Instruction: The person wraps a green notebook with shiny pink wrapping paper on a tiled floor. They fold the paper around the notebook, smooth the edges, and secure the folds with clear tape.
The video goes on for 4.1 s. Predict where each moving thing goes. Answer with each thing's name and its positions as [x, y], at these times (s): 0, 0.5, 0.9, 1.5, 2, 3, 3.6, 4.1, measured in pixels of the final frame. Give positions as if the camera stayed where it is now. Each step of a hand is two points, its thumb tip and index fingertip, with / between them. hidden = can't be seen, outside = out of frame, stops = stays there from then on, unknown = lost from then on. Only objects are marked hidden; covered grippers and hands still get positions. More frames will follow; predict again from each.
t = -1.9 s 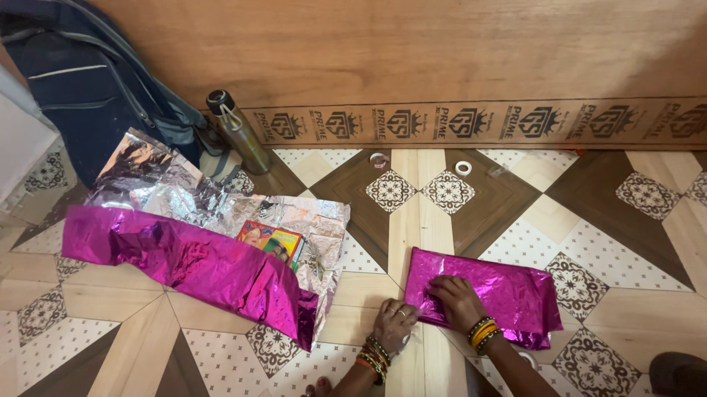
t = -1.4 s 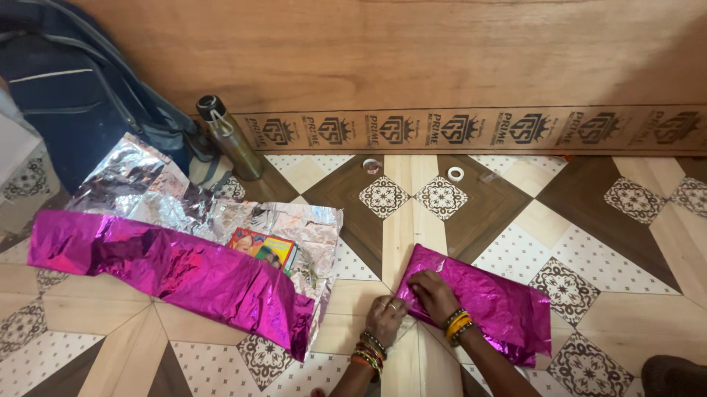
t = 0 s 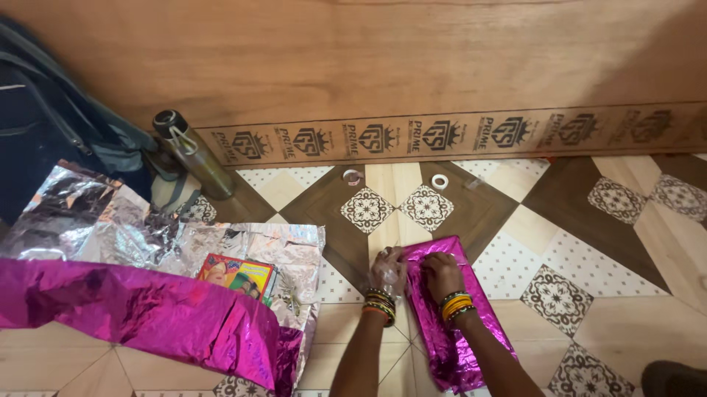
right hand: [427, 267]/[424, 263] [418, 241]/[414, 237] [412, 246]/[410, 241] [477, 268]/[476, 262] [462, 298]/[457, 296] [425, 251]/[424, 252] [413, 252]/[413, 251] [412, 256]/[409, 249]

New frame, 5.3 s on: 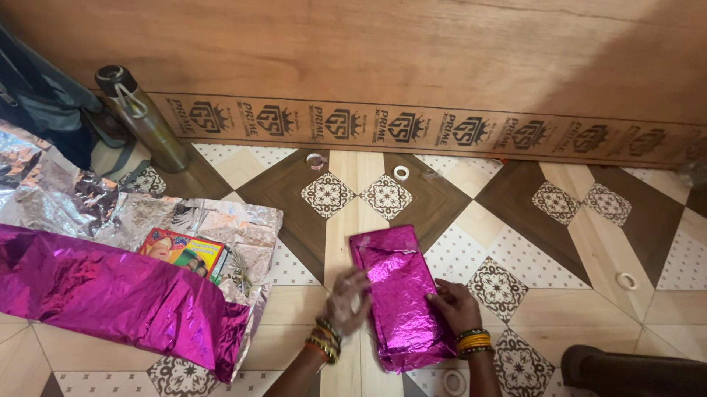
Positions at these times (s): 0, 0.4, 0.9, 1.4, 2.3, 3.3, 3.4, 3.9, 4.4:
notebook wrapped in shiny pink paper: [402, 298] [399, 298] [389, 280] stops
left hand: [372, 298]/[373, 281] [390, 382]/[392, 332] [355, 319]/[365, 313] [340, 333]/[347, 317] [387, 244]/[390, 225] [385, 261]/[390, 238] [380, 266]/[389, 244] [376, 273]/[388, 244] [385, 260]/[390, 237]
right hand: [430, 296]/[437, 281] [430, 307]/[434, 281] [412, 303]/[414, 283] [409, 279]/[413, 262] [378, 275]/[386, 240] [395, 260]/[393, 251] [393, 253]/[390, 244] [382, 250]/[383, 245] [395, 243]/[394, 244]

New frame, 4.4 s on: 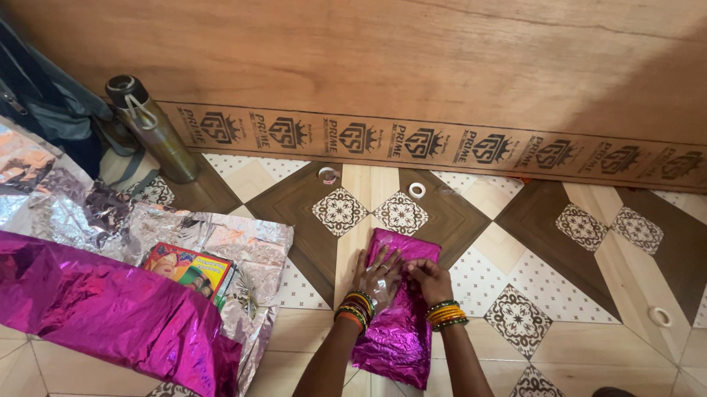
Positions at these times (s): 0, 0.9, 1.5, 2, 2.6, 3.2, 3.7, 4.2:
right hand: [411, 266]/[409, 266] [416, 256]/[415, 254] [412, 258]/[413, 256] [412, 259]/[413, 256] [414, 262]/[409, 253] [398, 275]/[394, 267] [407, 265]/[405, 262] [426, 250]/[424, 247]

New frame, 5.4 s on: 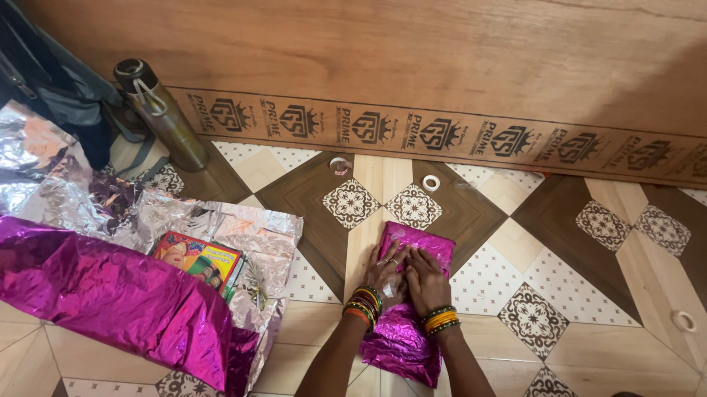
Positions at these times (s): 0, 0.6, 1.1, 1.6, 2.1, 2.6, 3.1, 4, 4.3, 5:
notebook wrapped in shiny pink paper: [408, 302] [409, 304] [410, 300] [408, 302] [408, 306] [410, 296] [413, 302] [408, 303] [406, 301] [411, 286]
left hand: [408, 286]/[412, 269] [404, 287]/[412, 270] [408, 285]/[413, 266] [407, 286]/[405, 275] [403, 287]/[404, 273] [390, 300]/[396, 277] [395, 304]/[394, 285] [352, 336]/[373, 325] [345, 349]/[373, 327] [371, 333]/[375, 325]
right hand: [410, 267]/[408, 254] [418, 255]/[416, 245] [417, 243]/[414, 239] [393, 237]/[398, 235] [391, 240]/[395, 239] [383, 251]/[391, 242] [412, 263]/[405, 253] [440, 368]/[425, 347] [442, 370]/[432, 357] [453, 338]/[444, 330]

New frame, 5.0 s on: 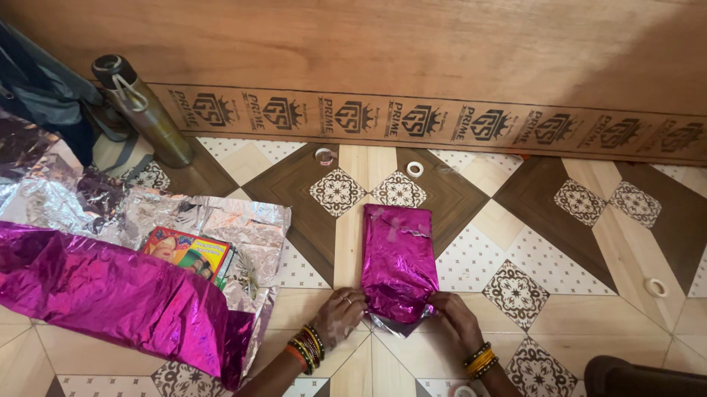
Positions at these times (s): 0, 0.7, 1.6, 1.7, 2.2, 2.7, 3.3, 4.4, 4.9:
left hand: [362, 313]/[365, 306] [356, 331]/[364, 322] [353, 342]/[368, 330] [354, 346]/[370, 335] [362, 351]/[369, 338] [360, 353]/[368, 328] [352, 351]/[372, 331] [367, 334]/[378, 311] [371, 333]/[376, 325]
right hand: [439, 312]/[431, 305] [429, 334]/[418, 320] [429, 328]/[416, 315] [428, 328]/[415, 315] [423, 331]/[412, 319] [422, 332]/[413, 321] [423, 332]/[411, 319] [430, 319]/[424, 309] [431, 322]/[424, 312]

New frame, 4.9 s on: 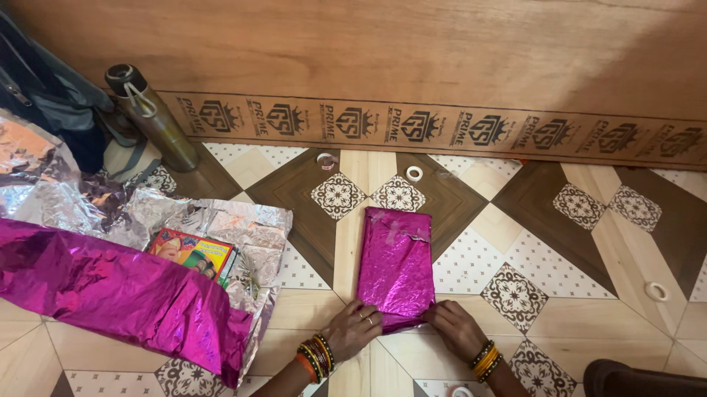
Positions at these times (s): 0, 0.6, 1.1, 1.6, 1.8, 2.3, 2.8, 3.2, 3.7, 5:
left hand: [371, 334]/[377, 327] [367, 327]/[375, 318] [367, 330]/[373, 323] [362, 339]/[368, 329] [361, 338]/[369, 328] [358, 334]/[369, 324] [359, 333]/[367, 323] [359, 327]/[368, 320] [357, 330]/[368, 322] [367, 304]/[370, 289]
right hand: [430, 323]/[424, 313] [433, 333]/[440, 315] [433, 328]/[428, 320] [433, 339]/[431, 336] [432, 341]/[430, 336] [431, 344]/[428, 337] [431, 342]/[428, 334] [432, 342]/[431, 337] [428, 342]/[428, 335] [432, 316]/[439, 309]

